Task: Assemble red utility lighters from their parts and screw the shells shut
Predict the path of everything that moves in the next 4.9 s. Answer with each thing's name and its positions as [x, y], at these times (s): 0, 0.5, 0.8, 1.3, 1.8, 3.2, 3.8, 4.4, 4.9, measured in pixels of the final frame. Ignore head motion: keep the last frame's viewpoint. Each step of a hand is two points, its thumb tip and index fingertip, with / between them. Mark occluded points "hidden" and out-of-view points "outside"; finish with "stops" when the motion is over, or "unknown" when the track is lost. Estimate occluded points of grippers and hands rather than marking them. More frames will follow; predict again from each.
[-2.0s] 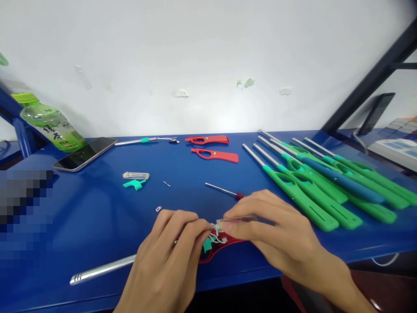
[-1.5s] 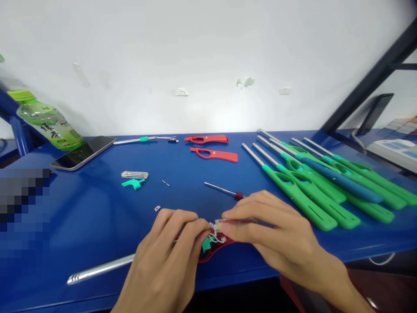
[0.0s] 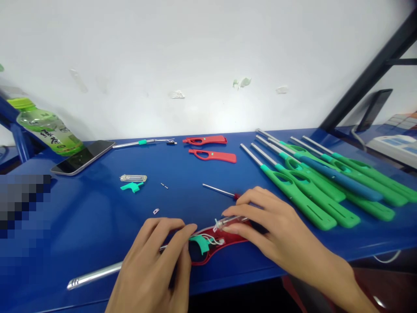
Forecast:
red lighter body with metal nozzle: [201, 247] [204, 245] [207, 243] [199, 241] [201, 242] [200, 246] [180, 253] [184, 254] [187, 252]
clear fuel tank: [231, 221] [225, 230] [225, 230] [225, 231] [225, 231] [231, 230] [231, 230] hidden hidden
red shell cover half: [214, 156] [214, 156] [214, 156] [214, 156] [214, 156] [210, 155] [213, 203] [204, 246] [207, 243]
left hand: [180, 239]/[196, 227] [193, 247]/[204, 233] [194, 258]/[203, 234] [202, 255]/[212, 231] [197, 264]/[213, 241] [174, 251]/[194, 226] [140, 244]/[154, 211] [155, 253]/[178, 241] [150, 251]/[181, 242]
right hand: [230, 222]/[223, 218] [230, 231]/[222, 229] [230, 230]/[221, 229] [231, 229]/[221, 229] [239, 227]/[221, 232] [224, 159]/[213, 154] [234, 205]/[218, 197] [226, 247]/[217, 240] [237, 240]/[215, 244]

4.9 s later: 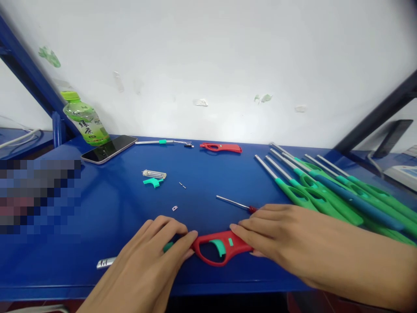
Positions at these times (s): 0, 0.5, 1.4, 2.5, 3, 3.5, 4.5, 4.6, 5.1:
red lighter body with metal nozzle: [208, 249] [212, 249] [208, 247] [223, 258] [227, 263] [224, 258] [223, 246] [222, 245] [225, 253]
red shell cover half: [229, 243] [231, 243] [234, 244] [249, 260] [256, 263] [251, 262] [249, 257] [249, 258] [246, 248]
left hand: [173, 243]/[200, 240] [161, 257]/[201, 234] [137, 265]/[169, 242] [157, 265]/[199, 239] unknown
right hand: [255, 246]/[234, 246] [257, 243]/[230, 232] [266, 253]/[235, 231] [270, 275]/[250, 239] [271, 277]/[248, 242] [265, 273]/[245, 244] [259, 259]/[247, 235] [259, 256]/[246, 235] [253, 262]/[242, 244]

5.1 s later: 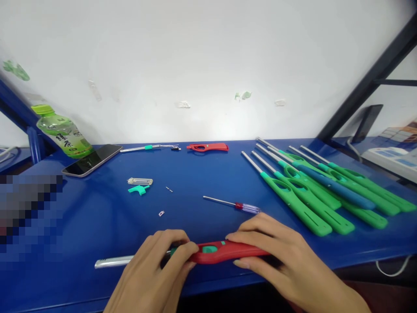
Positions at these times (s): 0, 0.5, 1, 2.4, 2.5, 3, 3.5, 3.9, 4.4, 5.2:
red lighter body with metal nozzle: [207, 253] [201, 248] [213, 234] [213, 234] [213, 234] [213, 234] [213, 234] [186, 235] [184, 234] [183, 233]
small screwdriver with clear purple handle: [237, 206] [237, 206] [237, 206] [295, 199] [299, 197] [298, 197] [307, 198] [280, 210] [273, 205] [274, 203]
tiny screw: [167, 188] [167, 188] [167, 188] [230, 218] [231, 219] [236, 221] [242, 222] hidden hidden hidden
left hand: [185, 254]/[196, 247] [181, 251]/[190, 238] [161, 212]/[169, 199] [219, 212]/[230, 220] [220, 213]/[234, 222] [228, 218]/[244, 227] [234, 220]/[247, 231] [241, 223]/[252, 227] [236, 220]/[245, 225] [237, 224]/[244, 231]
right hand: [237, 258]/[226, 242] [236, 251]/[224, 235] [260, 214]/[250, 203] [321, 175]/[328, 163] [328, 172]/[333, 161] [335, 174]/[341, 168] [327, 184]/[355, 162] [279, 214]/[289, 190] [273, 205]/[267, 185] [270, 205]/[263, 180]

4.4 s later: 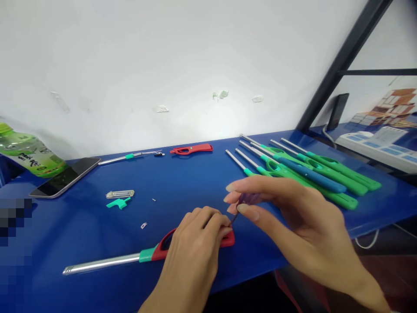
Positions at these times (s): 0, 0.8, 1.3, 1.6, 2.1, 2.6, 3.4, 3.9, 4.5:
small screwdriver with clear purple handle: [238, 209] [242, 206] [238, 209] [237, 214] [230, 222] [232, 214] [227, 209] [224, 212] [221, 215]
left hand: [219, 222]/[229, 226] [220, 226]/[228, 232] [224, 238]/[233, 227] [225, 238]/[232, 227] [225, 239]/[232, 225] [222, 241]/[225, 221] [222, 240]/[224, 222] [221, 237]/[224, 223] [218, 236]/[225, 221]
right hand: [243, 207]/[228, 191] [241, 207]/[227, 185] [233, 216]/[223, 201] [240, 211]/[219, 195] [235, 208]/[223, 202] [232, 199]/[219, 189] [230, 192]/[209, 181] [225, 198]/[211, 190] [223, 203]/[202, 203]

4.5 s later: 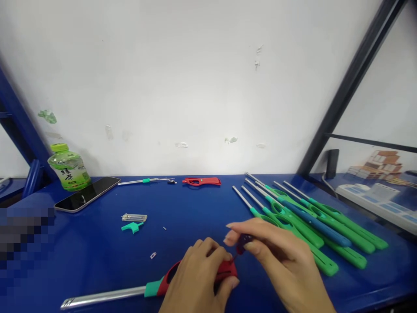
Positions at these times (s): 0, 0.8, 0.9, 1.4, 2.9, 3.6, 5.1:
red lighter body with metal nozzle: [169, 278] [172, 277] [171, 279] [171, 278] [266, 245] [251, 237] [251, 237]
small screwdriver with clear purple handle: [240, 248] [244, 248] [242, 243] [245, 244] [281, 217] [200, 230] [200, 230]
red shell base half: [202, 183] [202, 183] [202, 183] [202, 183] [202, 183] [202, 183] [206, 296]
red shell cover half: [202, 181] [202, 181] [202, 181] [202, 181] [202, 181] [202, 181] [213, 294]
left hand: [226, 281]/[234, 263] [226, 278]/[234, 265] [225, 276]/[234, 265] [229, 276]/[235, 264] [273, 279]/[272, 271] unknown
right hand: [241, 237]/[226, 234] [241, 239]/[229, 228] [239, 240]/[229, 228] [231, 242]/[237, 241] [298, 224]/[299, 224] [217, 222]/[204, 212] [221, 299]/[219, 283]

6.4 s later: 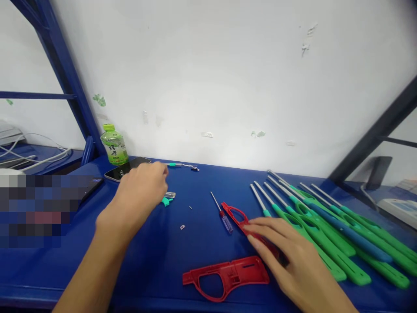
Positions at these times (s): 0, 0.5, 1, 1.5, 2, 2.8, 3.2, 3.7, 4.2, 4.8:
red shell base half: [229, 276] [231, 264] stops
metal nozzle tube with green collar and wires: [172, 164] [172, 164] [175, 163] [177, 259] [176, 259] [174, 259] stops
left hand: [167, 177]/[163, 174] [179, 169]/[177, 163] [182, 168]/[181, 165] [179, 264]/[186, 248] [173, 268]/[189, 250] [170, 272]/[192, 247] [157, 275]/[192, 254] [169, 269]/[188, 254] [171, 268]/[180, 249] [157, 198]/[157, 203]
right hand: [253, 240]/[243, 231] [238, 284]/[229, 265] [239, 279]/[230, 269] [239, 280]/[226, 265] [239, 281]/[225, 267] [242, 282]/[227, 263] [243, 280]/[228, 262] [245, 275]/[231, 267] stops

